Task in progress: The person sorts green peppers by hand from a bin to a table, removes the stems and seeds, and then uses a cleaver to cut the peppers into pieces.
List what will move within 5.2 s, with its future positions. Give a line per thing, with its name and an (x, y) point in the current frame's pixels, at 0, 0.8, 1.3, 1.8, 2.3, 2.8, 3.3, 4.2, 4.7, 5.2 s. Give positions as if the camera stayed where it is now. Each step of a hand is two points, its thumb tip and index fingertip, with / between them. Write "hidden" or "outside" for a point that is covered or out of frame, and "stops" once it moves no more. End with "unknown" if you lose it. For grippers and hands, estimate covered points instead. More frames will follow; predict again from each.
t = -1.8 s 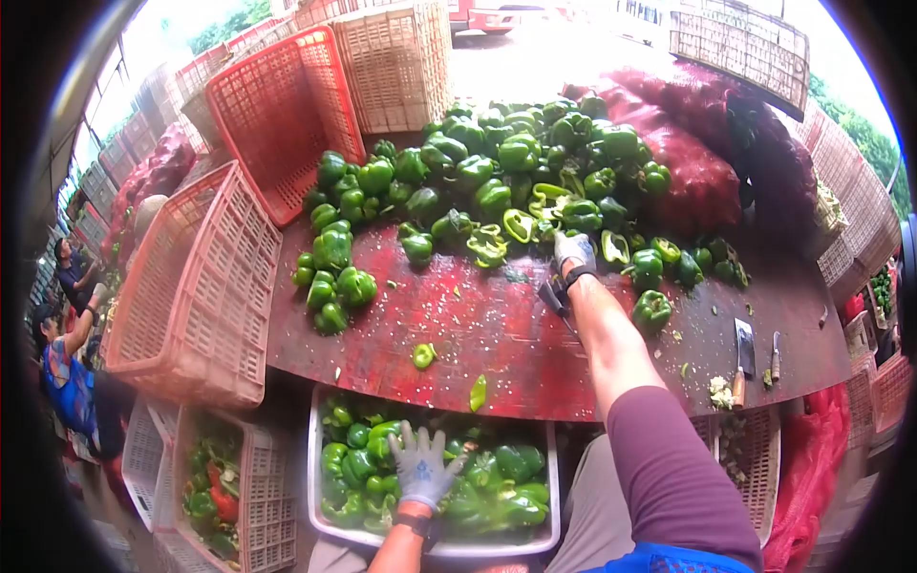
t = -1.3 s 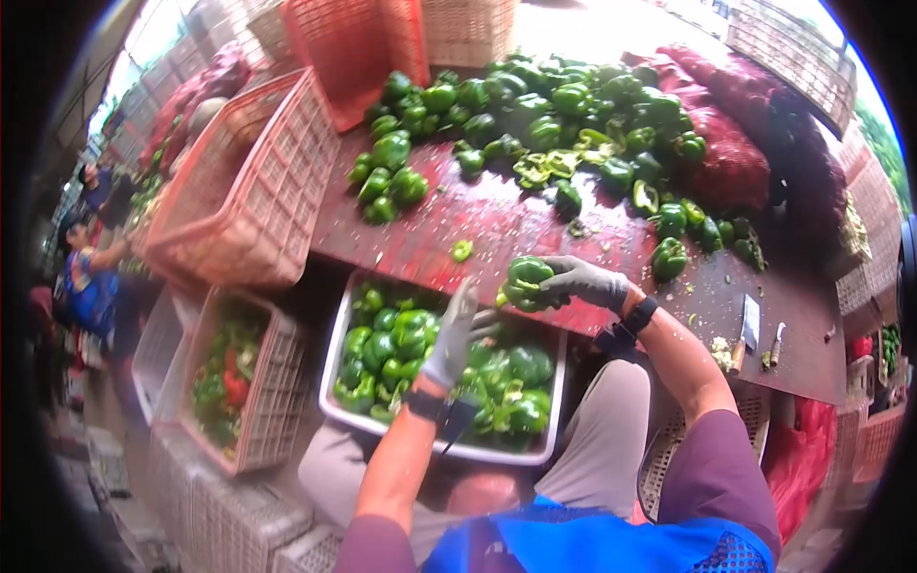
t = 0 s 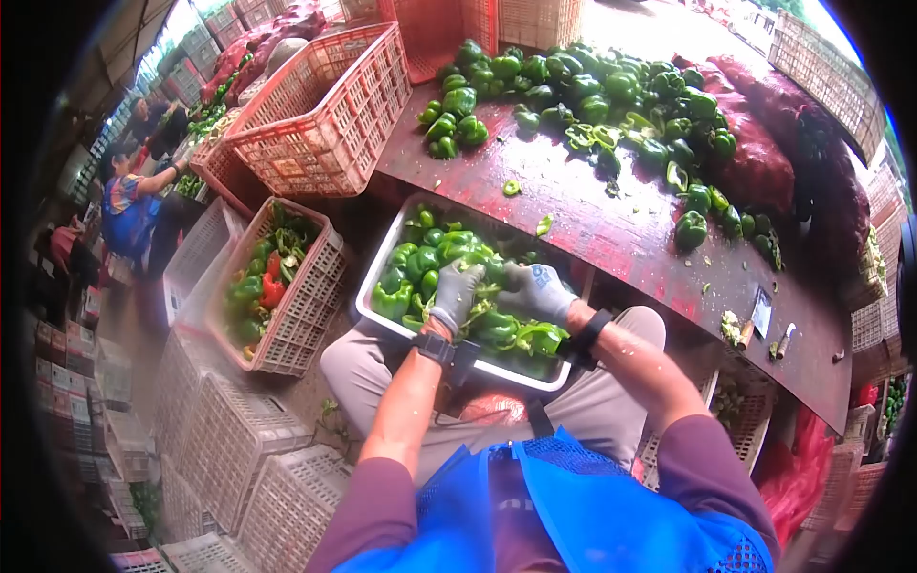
green pepper halves: (602, 139) (602, 139) (602, 139) (602, 139) (602, 139) (603, 129) (495, 257) (448, 281) (484, 272) (484, 272)
left hand: (479, 262)/(483, 257) (507, 288)/(512, 283) (499, 278)/(496, 263) (490, 284)/(484, 251) (491, 283)/(485, 255) (493, 280)/(485, 248) (499, 280)/(486, 250) (439, 295)/(437, 253) (410, 284)/(398, 266) (447, 294)/(433, 269)
right hand: (501, 295)/(509, 287) (512, 276)/(517, 270) (586, 254)/(585, 255) (687, 231)/(691, 212) (631, 136)/(638, 136) (616, 140)/(618, 131) (504, 261)/(502, 227) (556, 251)/(549, 255) (731, 343)/(739, 331) (722, 342)/(729, 333)

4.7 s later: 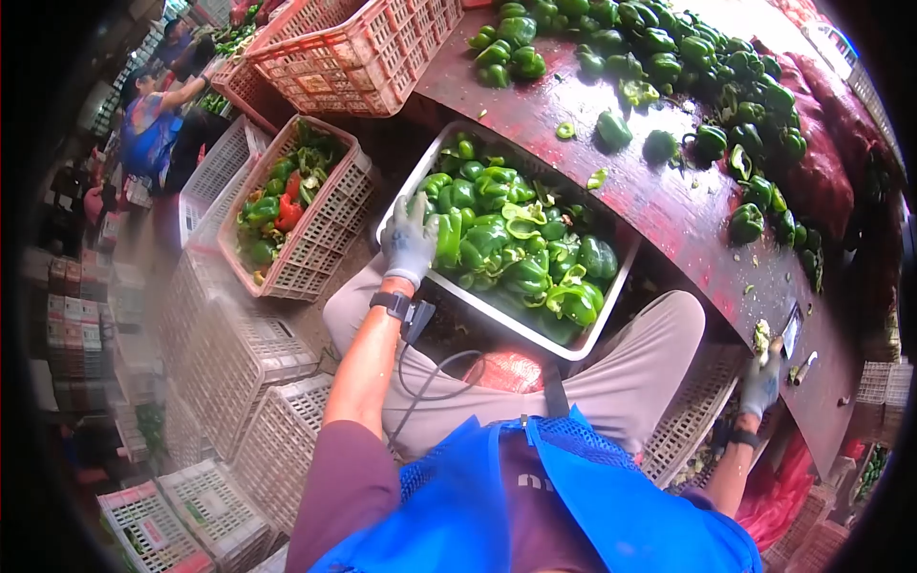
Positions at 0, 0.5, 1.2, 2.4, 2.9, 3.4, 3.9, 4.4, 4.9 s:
cleaver with wooden handle: (789, 332) (789, 332) (789, 332) (789, 332) (793, 330) (779, 218) (768, 195) (724, 186) (689, 123)
dark green bell pepper: (706, 143) (706, 143) (706, 150) (713, 210) (722, 212) stops
left hand: (439, 221)/(428, 200) (478, 235)/(467, 206) (478, 232)/(464, 202) (643, 233)/(635, 222) (665, 236)/(658, 221) (653, 245)/(652, 229) (614, 257)/(616, 242) (579, 223)/(573, 205) (601, 156)/(591, 136)
right hand: (760, 357)/(771, 347) (751, 353)/(759, 344) (701, 157)/(712, 142) (726, 207)/(736, 203) (780, 341)/(791, 342) (781, 258)/(790, 244) (763, 248)/(772, 234) (731, 221)/(731, 218) (709, 161)/(713, 156)

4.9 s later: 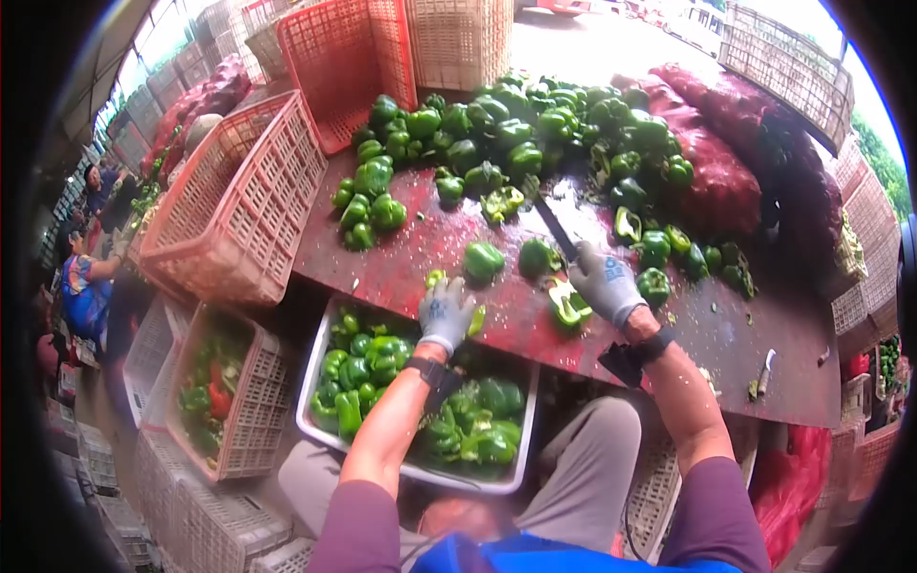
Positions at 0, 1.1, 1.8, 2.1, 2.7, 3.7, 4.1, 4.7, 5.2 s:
cleaver with wooden handle: (553, 226) (595, 250) (567, 212) (563, 225) (510, 145) (554, 167) (571, 140) (558, 110) (569, 115)
bright green bell pepper: hidden (541, 178) (542, 225) (543, 218) (552, 222) stops
large green bell pepper: hidden (555, 122) (555, 122) (555, 122) (555, 122) (555, 122) (555, 122) (543, 114) (535, 127)
left hand: (472, 298)/(458, 279) (543, 185)/(533, 169) (538, 226)/(527, 223) (538, 222)/(526, 221) (475, 216)/(469, 211) (429, 235)/(415, 224) (425, 248)/(405, 228) stops
right hand: (579, 267)/(584, 256) (570, 284)/(578, 278) (567, 236)/(571, 243) (559, 249)/(559, 255) (514, 165)/(520, 168) (571, 180)/(569, 173) (583, 145)/(583, 144) (581, 125)/(581, 124) (587, 133)/(586, 130)

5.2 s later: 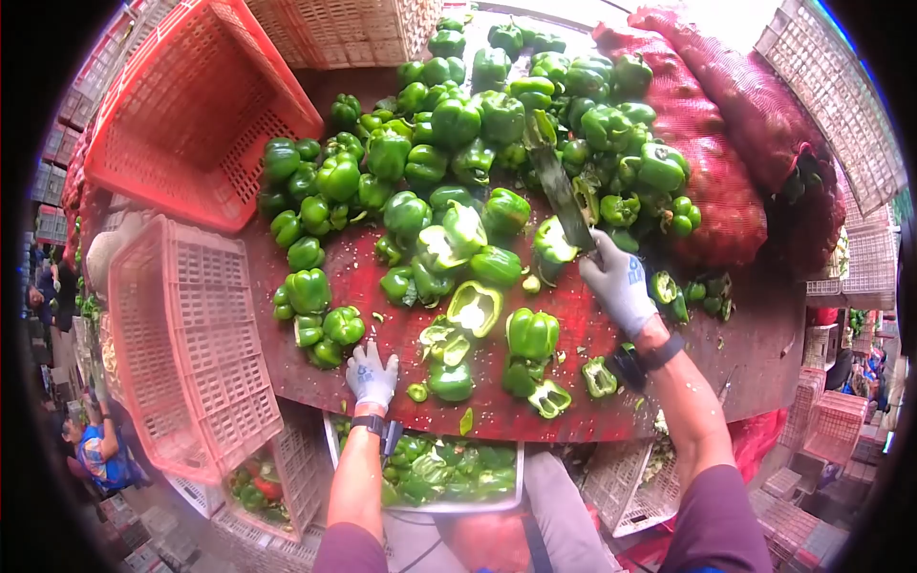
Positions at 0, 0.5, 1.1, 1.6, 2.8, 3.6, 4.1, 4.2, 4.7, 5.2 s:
cleaver with wooden handle: (559, 193) (506, 207) (536, 262) (463, 142) (516, 190) (510, 106) (527, 243) (499, 200) (442, 173) (459, 170)
right hand: (586, 263)/(584, 238) (542, 247)/(539, 238) (566, 304)/(566, 289) (470, 170)/(476, 168) (489, 215)/(498, 211) (519, 144)/(525, 138) (551, 279)/(554, 268) (527, 251)/(528, 233) (472, 210)/(476, 204) (452, 242)/(457, 230)

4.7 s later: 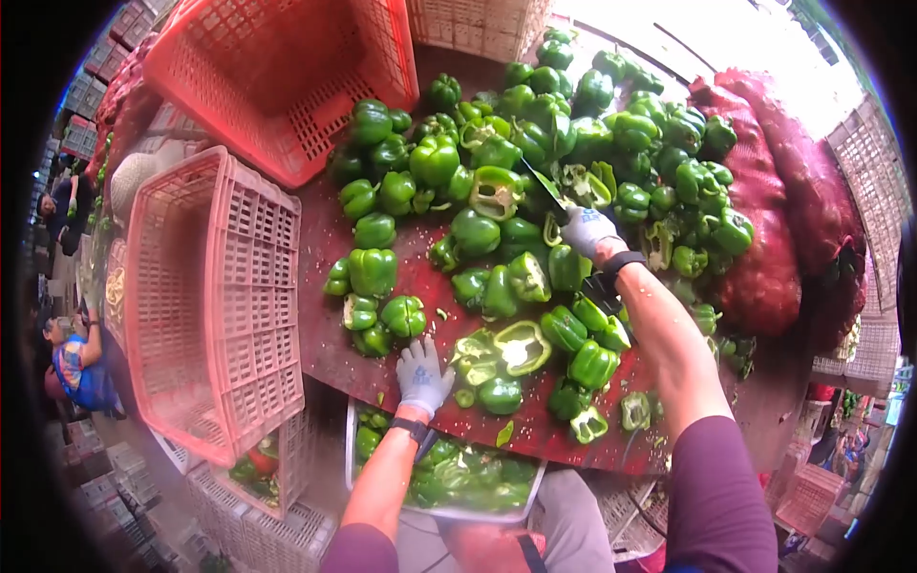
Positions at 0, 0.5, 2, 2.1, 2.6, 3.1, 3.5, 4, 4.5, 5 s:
cleaver with wooden handle: (545, 186) (593, 196) (440, 254) (446, 258) (453, 262) (507, 179) (513, 123) (539, 190) (379, 133) (358, 173)
left hand: (448, 370)/(426, 337) (443, 369)/(425, 339) (434, 374)/(423, 348) (433, 374)/(422, 349) (434, 373)/(425, 352) (433, 375)/(425, 358) (433, 379)/(424, 352) (432, 377)/(424, 352) (428, 377)/(425, 364) (425, 378)/(424, 366)
right hand: (568, 231)/(569, 225) (571, 264)/(574, 252) (461, 313)/(468, 293) (461, 314)/(470, 292) (470, 300)/(478, 287) (491, 233)/(495, 224) (533, 179)/(537, 149) (573, 240)/(571, 219) (392, 157)/(402, 156) (401, 230)/(393, 203)

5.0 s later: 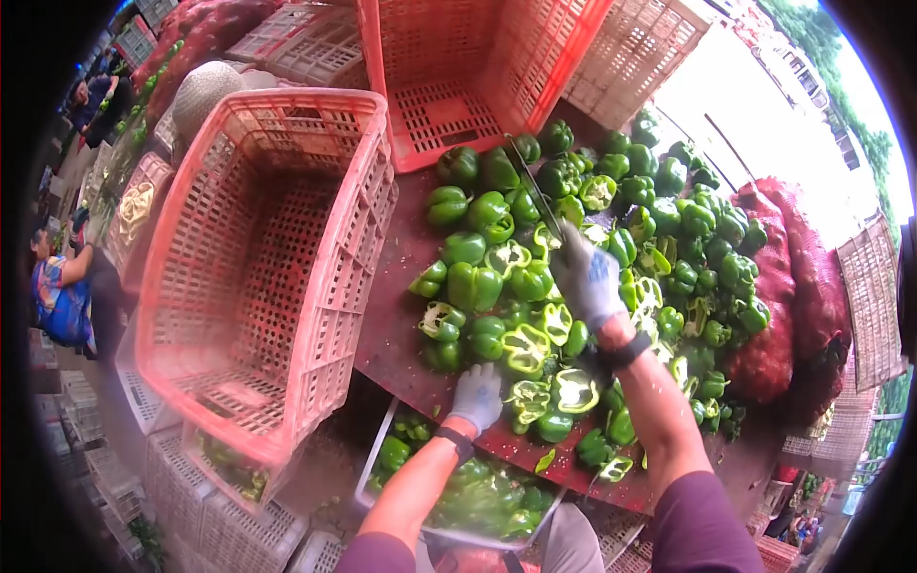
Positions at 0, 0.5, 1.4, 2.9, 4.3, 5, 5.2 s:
cleaver with wooden handle: (533, 189) (495, 141) (484, 183) (782, 343) (734, 334) (602, 329) (614, 356)
right hand: (558, 255)/(560, 229) (512, 196)/(515, 175) (506, 215)/(507, 208) (763, 337)/(760, 341) (704, 365)/(702, 360) (598, 370)/(597, 367) (612, 386)/(612, 376)

